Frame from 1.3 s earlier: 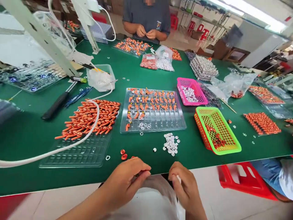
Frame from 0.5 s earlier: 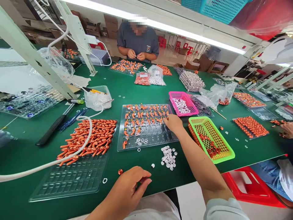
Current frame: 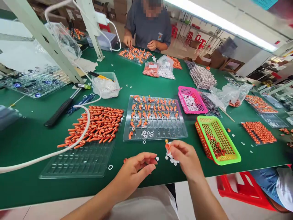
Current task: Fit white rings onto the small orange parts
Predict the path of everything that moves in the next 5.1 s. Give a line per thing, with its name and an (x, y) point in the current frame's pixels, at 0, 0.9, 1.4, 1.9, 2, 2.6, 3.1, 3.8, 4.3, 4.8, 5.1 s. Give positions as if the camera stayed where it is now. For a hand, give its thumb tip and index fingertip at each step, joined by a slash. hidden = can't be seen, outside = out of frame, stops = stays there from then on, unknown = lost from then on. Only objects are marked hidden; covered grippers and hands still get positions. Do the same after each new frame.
orange earbud housing with wires: (168, 147) (161, 169) (162, 167) (159, 163) (159, 163) (157, 163) (158, 163) (157, 178) (155, 175) (158, 176) (161, 181)
left hand: (155, 165)/(158, 159) (153, 170)/(159, 169) (153, 167)/(156, 167) (152, 166)/(155, 167) (152, 166)/(154, 167) (149, 167)/(151, 168) (151, 168)/(154, 167) (156, 181)/(153, 184) (151, 175)/(148, 181) (142, 137)/(145, 139) (146, 129)/(148, 131)
right hand: (169, 144)/(167, 150) (155, 182)/(158, 160) (159, 170)/(157, 170) (158, 168)/(156, 166) (158, 168)/(156, 166) (156, 169)/(154, 164) (158, 169)/(156, 168) (156, 182)/(156, 182) (155, 180)/(155, 182) (159, 178)/(159, 182) (160, 184)/(160, 188)

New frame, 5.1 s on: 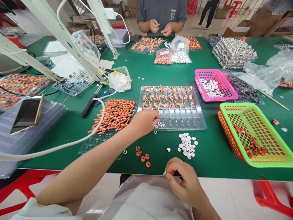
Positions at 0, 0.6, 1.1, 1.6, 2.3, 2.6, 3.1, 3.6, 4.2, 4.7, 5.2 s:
orange earbud housing with wires: (168, 173) (172, 180) (180, 181) (185, 181) (167, 162) (163, 163) (165, 154) (165, 154) (164, 155) (165, 153) (167, 155)
small white ring disc: hidden hidden hidden (182, 146) (165, 153) (162, 153) (163, 154) (163, 154) (162, 155) (161, 153) (163, 154)
left hand: (156, 120)/(158, 122) (152, 150)/(157, 148) (182, 149)/(181, 149) (179, 146)/(182, 148) (164, 154)/(168, 152) (161, 154)/(164, 152) (161, 156)/(166, 155) (160, 155)/(165, 155) (160, 156)/(165, 156) (162, 154)/(165, 152) (163, 153)/(163, 154)
right hand: (169, 176)/(169, 180) (175, 180)/(176, 184) (183, 182)/(185, 185) (187, 179)/(189, 183) (171, 164)/(168, 167) (168, 165)/(165, 168) (168, 155)/(168, 160) (168, 155)/(168, 160) (167, 156)/(167, 161) (166, 156)/(164, 153) (167, 160)/(166, 152)

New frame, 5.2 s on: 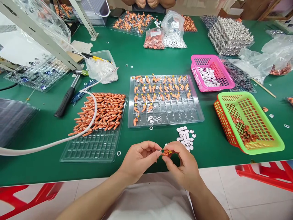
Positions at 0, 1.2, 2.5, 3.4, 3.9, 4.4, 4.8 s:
orange earbud housing with wires: (166, 153) (160, 162) (163, 169) (165, 153) (170, 157) (166, 152) (166, 152)
small white ring disc: (162, 152) (160, 162) (163, 169) (165, 152) (171, 153) (165, 152) (164, 152)
round orange cap: hidden hidden (151, 140) (162, 142) (161, 150) stops
left hand: (163, 152)/(162, 152) (159, 164)/(153, 158) (147, 134)/(151, 133) (161, 144)/(166, 140) (162, 153)/(166, 149) stops
right hand: (166, 157)/(165, 150) (164, 163)/(158, 163) (167, 169)/(163, 173) (168, 157)/(164, 155) (172, 154)/(169, 157) (167, 152)/(170, 155) (168, 151)/(169, 156)

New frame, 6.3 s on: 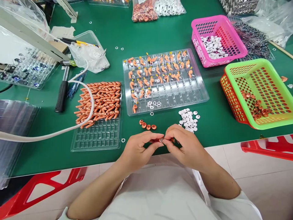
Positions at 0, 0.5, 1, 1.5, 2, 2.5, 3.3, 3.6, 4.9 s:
orange earbud housing with wires: (164, 140) (164, 140) (165, 140) (164, 140) (166, 138) (166, 136) (163, 134) (165, 134) (173, 140)
round orange cap: (161, 140) (161, 141) (161, 141) (160, 141) (159, 138) (161, 139) (159, 137) (160, 136) (169, 141)
left hand: (161, 142)/(165, 138) (161, 143)/(165, 139) (160, 143)/(165, 139) (160, 143)/(165, 139) (160, 140)/(162, 137) (160, 139)/(161, 139) (159, 137)/(161, 135) (162, 134)/(162, 133) (164, 144)/(172, 142)
right hand: (167, 141)/(167, 144) (165, 140)/(166, 144) (166, 141)/(167, 146) (165, 140)/(167, 146) (165, 142)/(163, 138) (166, 140)/(164, 135) (164, 137)/(163, 135) (166, 138)/(164, 135) (177, 143)/(177, 142)

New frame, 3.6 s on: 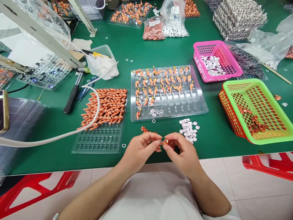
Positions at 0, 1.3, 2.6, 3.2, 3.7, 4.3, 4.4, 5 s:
orange earbud housing with wires: (165, 142) (173, 149) (175, 148) (177, 150) (177, 142) (176, 144) stops
round orange cap: (161, 144) (169, 148) (170, 144) (176, 153) (178, 147) (175, 149) (175, 149) hidden
left hand: (163, 142)/(162, 140) (164, 151)/(172, 150) (171, 147)/(173, 143) (176, 148)/(177, 146) (177, 143)/(176, 139) (176, 145)/(175, 140) (177, 145)/(175, 140) (173, 144)/(174, 142)
right hand: (166, 146)/(165, 142) (177, 151)/(177, 150) (178, 149)/(175, 147) (178, 147)/(175, 147) (181, 145)/(177, 144) (180, 147)/(178, 145) (180, 147)/(177, 144) (177, 150)/(175, 150)

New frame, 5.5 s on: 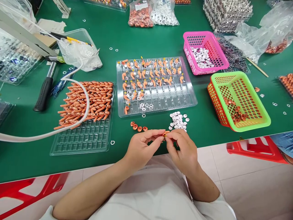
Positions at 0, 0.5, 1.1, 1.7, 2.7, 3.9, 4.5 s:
orange earbud housing with wires: (164, 135) (165, 142) (160, 138) (160, 140) (160, 134) (159, 132) (159, 130)
round orange cap: hidden (165, 147) (159, 142) (159, 144) (160, 137) (158, 135) (159, 133)
left hand: (163, 138)/(166, 133) (164, 143)/(169, 139) (160, 138)/(163, 135) (157, 140)/(162, 137) (157, 133)/(162, 131) (155, 135)/(161, 131) (154, 137)/(164, 129)
right hand: (169, 139)/(164, 138) (167, 140)/(168, 144) (164, 138)/(162, 140) (163, 140)/(164, 144) (166, 137)/(162, 137) (161, 139)/(158, 135) (162, 138)/(158, 133)

